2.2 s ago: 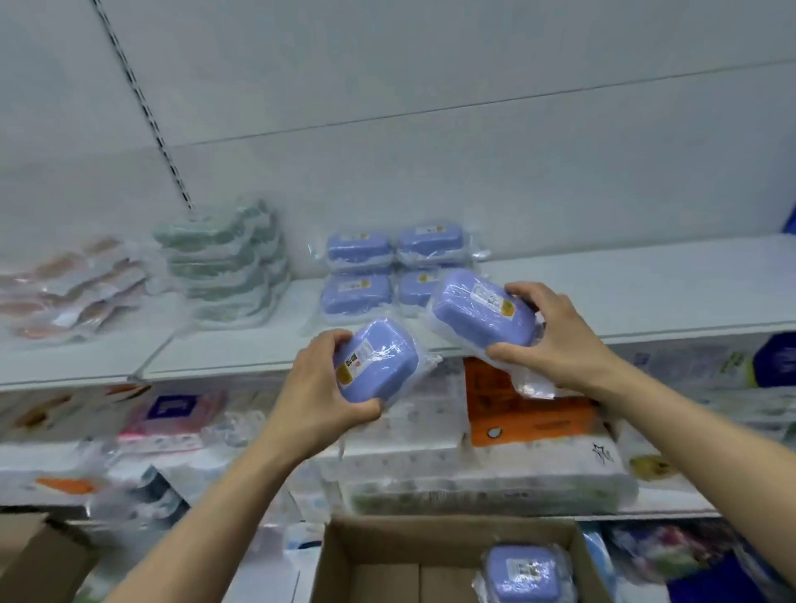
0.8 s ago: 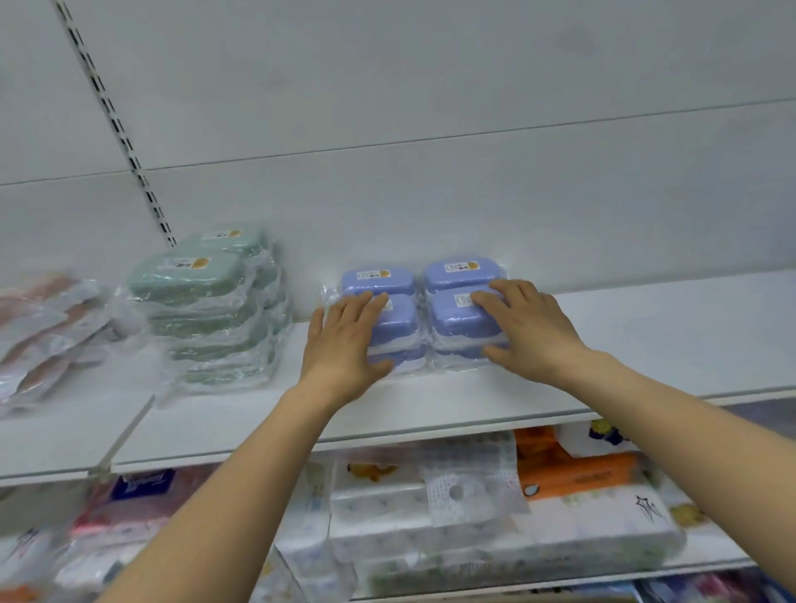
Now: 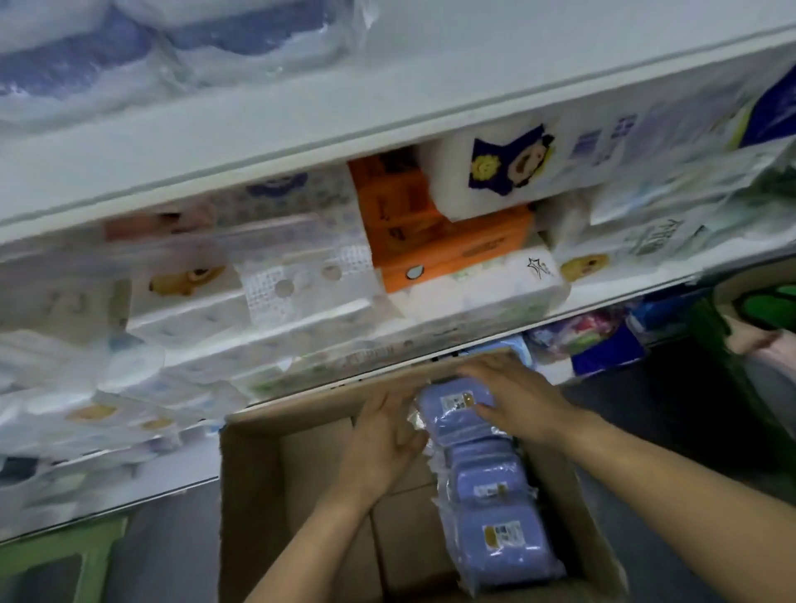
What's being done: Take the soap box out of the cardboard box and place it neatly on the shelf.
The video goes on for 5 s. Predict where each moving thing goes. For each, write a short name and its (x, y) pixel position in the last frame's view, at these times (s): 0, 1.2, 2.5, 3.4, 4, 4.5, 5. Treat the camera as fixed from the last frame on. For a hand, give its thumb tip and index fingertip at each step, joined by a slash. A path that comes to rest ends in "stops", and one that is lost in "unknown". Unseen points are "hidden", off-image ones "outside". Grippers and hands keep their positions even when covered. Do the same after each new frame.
wrapped purple soap box: (488, 480) (476, 520) hidden outside outside stops
wrapped purple soap box: (454, 405) (476, 446) outside outside outside stops
wrapped purple soap box: (470, 438) (470, 438) (470, 438) (470, 438) (470, 438) (470, 438) (454, 411)
wrapped purple soap box: hidden hidden hidden hidden hidden (506, 508) (486, 489)
left hand: (421, 436)/(425, 391) (482, 560)/(458, 479) outside outside (149, 44)/outside (438, 469)/(412, 408) (459, 424)/(435, 421)
right hand: (475, 400)/(454, 365) (484, 476)/(487, 400) outside outside outside (505, 432)/(482, 383) (495, 490)/(480, 442)

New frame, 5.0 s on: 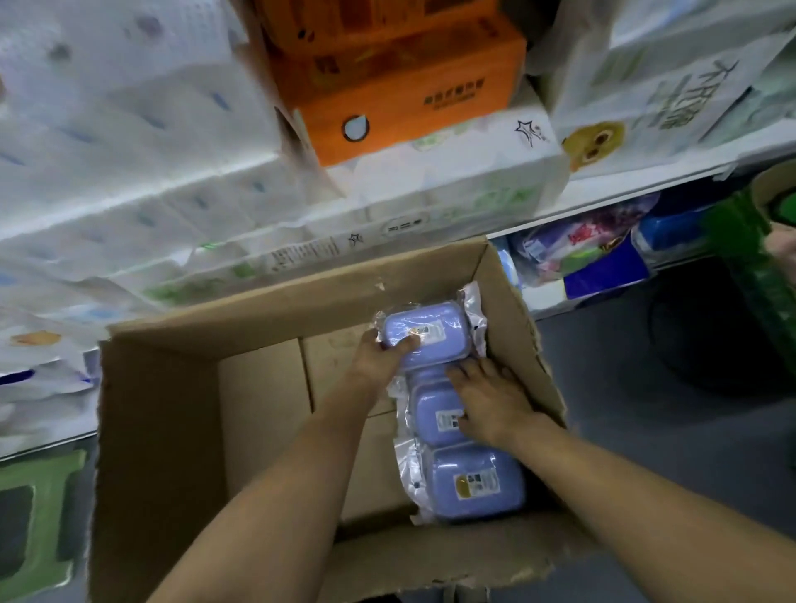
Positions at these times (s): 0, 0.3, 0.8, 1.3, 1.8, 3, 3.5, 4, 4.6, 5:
wrapped purple soap box: (425, 334) (430, 332) (303, 350) hidden hidden hidden hidden hidden hidden hidden
left hand: (420, 340)/(394, 338) (434, 335)/(403, 339) (306, 352)/(275, 340) unknown
right hand: (460, 414)/(447, 361) (454, 422)/(446, 361) (449, 436)/(443, 374) unknown

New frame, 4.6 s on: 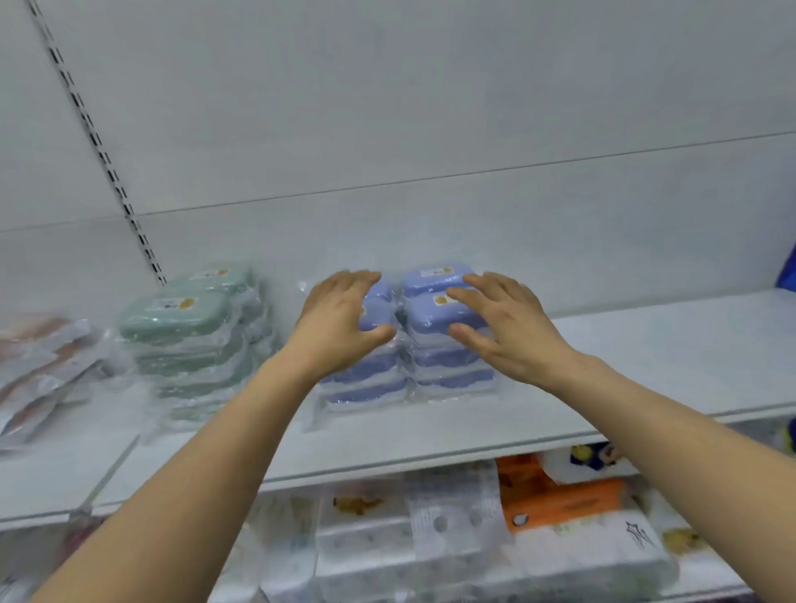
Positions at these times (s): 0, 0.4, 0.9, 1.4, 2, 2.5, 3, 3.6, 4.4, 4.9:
wrapped purple soap box: outside outside outside outside outside outside outside (349, 230) (314, 256) (314, 256)
wrapped purple soap box: outside outside outside outside outside outside (599, 584) (490, 253) (429, 214) (400, 229)
left hand: (394, 324)/(375, 275) (538, 563)/(506, 492) outside outside outside outside outside/(395, 601) (341, 267)/(323, 214) (428, 249)/(407, 234) (369, 210)/(374, 226)
right hand: (453, 322)/(447, 296) (606, 523)/(585, 483) outside outside outside outside outside/(602, 531) (481, 259)/(504, 243) (422, 196)/(448, 226) (420, 261)/(400, 181)

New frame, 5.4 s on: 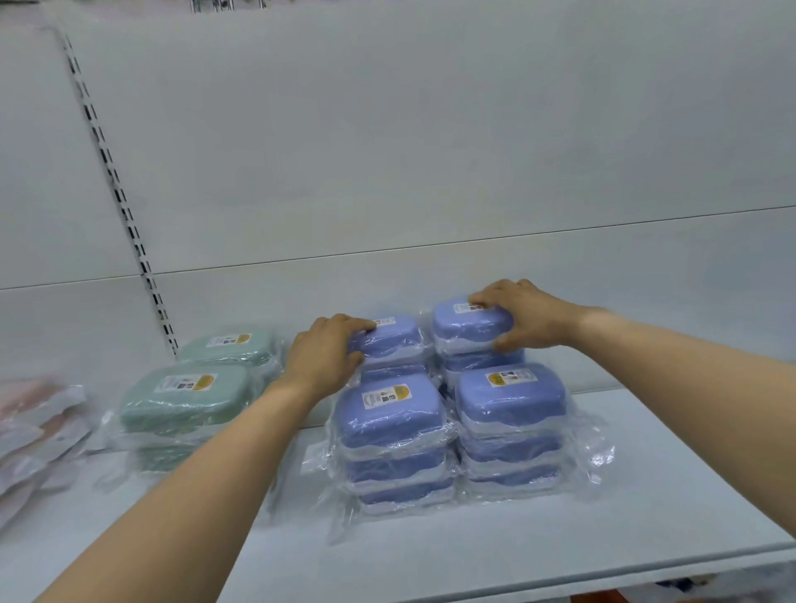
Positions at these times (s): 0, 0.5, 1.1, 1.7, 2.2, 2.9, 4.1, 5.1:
wrapped purple soap box: outside outside outside outside outside outside outside (413, 363)
wrapped purple soap box: hidden hidden hidden hidden hidden outside outside (510, 352)
left hand: (359, 351)/(371, 321) (415, 347)/(393, 302) outside outside outside outside outside (418, 402)/(401, 322)
right hand: (492, 343)/(472, 300) (490, 342)/(487, 293) outside outside outside outside outside (557, 339)/(568, 357)

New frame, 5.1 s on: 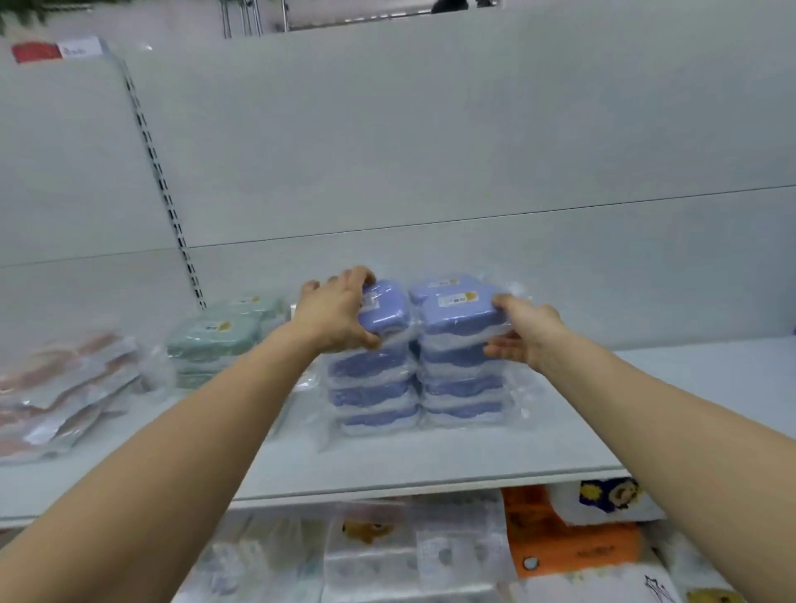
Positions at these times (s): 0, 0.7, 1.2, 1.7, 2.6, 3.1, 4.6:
left hand: (381, 341)/(372, 283) (370, 378)/(375, 295) (374, 359)/(324, 293) (375, 316)/(352, 291) (378, 395)/(366, 305) (382, 369)/(373, 306) (159, 458)/(162, 401)
right hand: (492, 296)/(505, 313) (473, 369)/(440, 307) (462, 331)/(474, 282) (472, 284)/(480, 280) (469, 384)/(452, 305) (476, 340)/(463, 296) (287, 401)/(280, 349)

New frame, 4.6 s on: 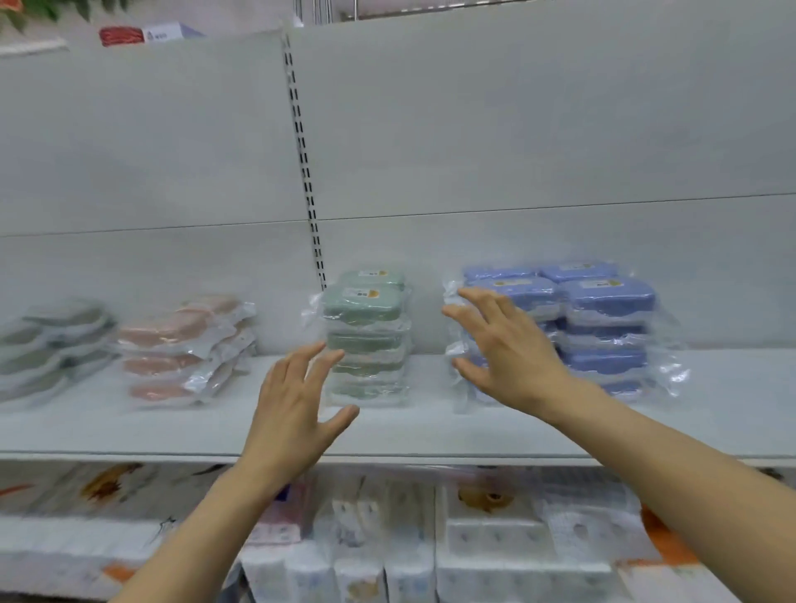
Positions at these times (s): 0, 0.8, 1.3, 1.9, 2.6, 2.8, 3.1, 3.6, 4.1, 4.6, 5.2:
left hand: (355, 405)/(340, 356) (243, 359)/(248, 318) (210, 374)/(206, 321) (159, 398)/(172, 324) (142, 362)/(132, 320) (145, 361)/(137, 328) (150, 372)/(150, 368) (75, 379)/(73, 345) outside outside outside
right hand: (457, 365)/(451, 314) (359, 387)/(345, 297) (318, 334)/(333, 293) (230, 311)/(252, 273) (182, 351)/(166, 328) (182, 349)/(165, 326) (174, 380)/(174, 337) (155, 359)/(169, 328) (94, 363)/(115, 332) outside/(7, 333) outside/(34, 311)

